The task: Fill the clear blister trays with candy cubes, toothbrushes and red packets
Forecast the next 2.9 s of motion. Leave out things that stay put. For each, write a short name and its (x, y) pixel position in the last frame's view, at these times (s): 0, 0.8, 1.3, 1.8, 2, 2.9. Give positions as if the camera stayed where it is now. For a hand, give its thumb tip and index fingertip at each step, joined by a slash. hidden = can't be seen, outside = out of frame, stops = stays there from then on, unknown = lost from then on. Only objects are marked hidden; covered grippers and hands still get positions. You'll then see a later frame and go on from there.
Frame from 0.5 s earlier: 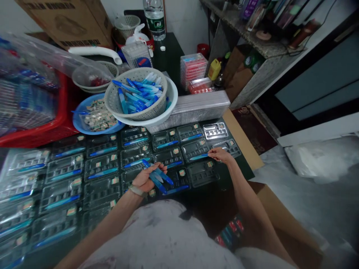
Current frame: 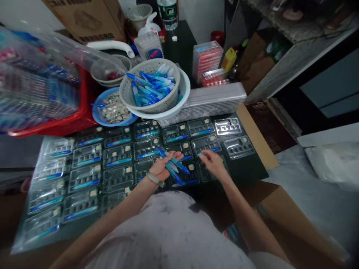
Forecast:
bunch of blue toothbrushes: (173, 166) (170, 171) (174, 173) (183, 180) (185, 190) (173, 173)
blue toothbrush: hidden hidden hidden hidden (198, 165) (244, 152)
left hand: (174, 154)/(175, 153) (172, 160)/(175, 159) (176, 159)/(179, 159) (194, 172)/(194, 163) (197, 176)/(201, 169) (174, 157)/(179, 155)
right hand: (201, 156)/(201, 153) (226, 178)/(222, 175) (207, 175)/(203, 170) (192, 180)/(191, 181) (203, 176)/(202, 178) (239, 151)/(241, 156)

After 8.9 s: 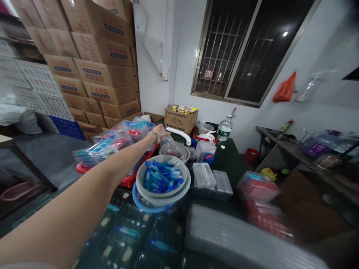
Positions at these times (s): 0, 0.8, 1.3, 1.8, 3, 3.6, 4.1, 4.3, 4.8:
clear plastic bag: (167, 142) (179, 131) (187, 124) (221, 166) hidden hidden hidden hidden hidden
stack of red packets: hidden hidden (190, 143) (257, 250) hidden hidden hidden hidden hidden

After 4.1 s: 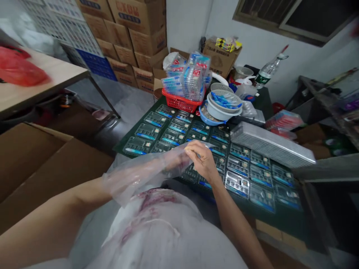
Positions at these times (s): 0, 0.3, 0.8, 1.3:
clear plastic bag: (154, 169) (144, 174) (143, 174) (149, 172)
right hand: (188, 151)/(183, 155) (181, 155)/(177, 158) (180, 154)/(176, 158) (186, 158)/(181, 161)

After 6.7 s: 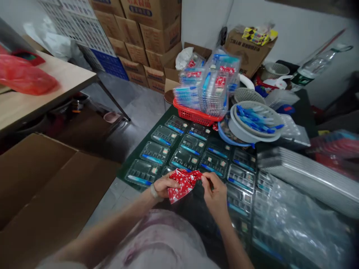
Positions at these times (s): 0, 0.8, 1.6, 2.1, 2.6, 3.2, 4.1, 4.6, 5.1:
stack of red packets: (182, 184) (140, 150) (143, 152) (139, 153) (154, 156) (152, 156) (162, 161) (152, 162) (143, 167)
red packet: (195, 176) (180, 121) stops
red packet: hidden hidden (158, 144) (164, 134) stops
red packet: hidden hidden hidden hidden (167, 153) (198, 127) stops
red packet: hidden hidden hidden hidden hidden hidden (177, 158) (193, 141) (192, 140)
left hand: (180, 187)/(186, 173) (138, 150)/(146, 146) (144, 152)/(149, 146) (138, 154)/(143, 147) (152, 157)/(157, 149) (152, 155)/(157, 149) (160, 161)/(165, 153) (151, 163)/(156, 156) (144, 168)/(148, 164)
right hand: (204, 178)/(200, 179) (179, 122)/(179, 122) (162, 137)/(163, 142) (166, 131)/(168, 133) (165, 146)/(165, 149) (202, 124)/(203, 125) (181, 153)/(181, 156) (197, 139)/(198, 141) (171, 178)/(172, 175)

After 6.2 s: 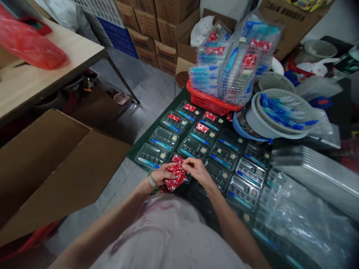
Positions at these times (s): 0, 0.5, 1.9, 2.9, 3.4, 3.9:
stack of red packets: (175, 176) (181, 174) (136, 158) (132, 171) (158, 182) (195, 188)
red packet: hidden hidden hidden hidden (198, 188) (210, 194)
left hand: (177, 177)/(182, 168) (183, 175)/(186, 165) (136, 158)/(141, 151) (137, 169)/(141, 166) (163, 180)/(168, 178) (201, 189)/(195, 174)
right hand: (183, 165)/(183, 168) (205, 141)/(205, 142) (151, 147)/(154, 143) (144, 163)/(148, 159) (204, 192)/(202, 198) (204, 197)/(201, 201)

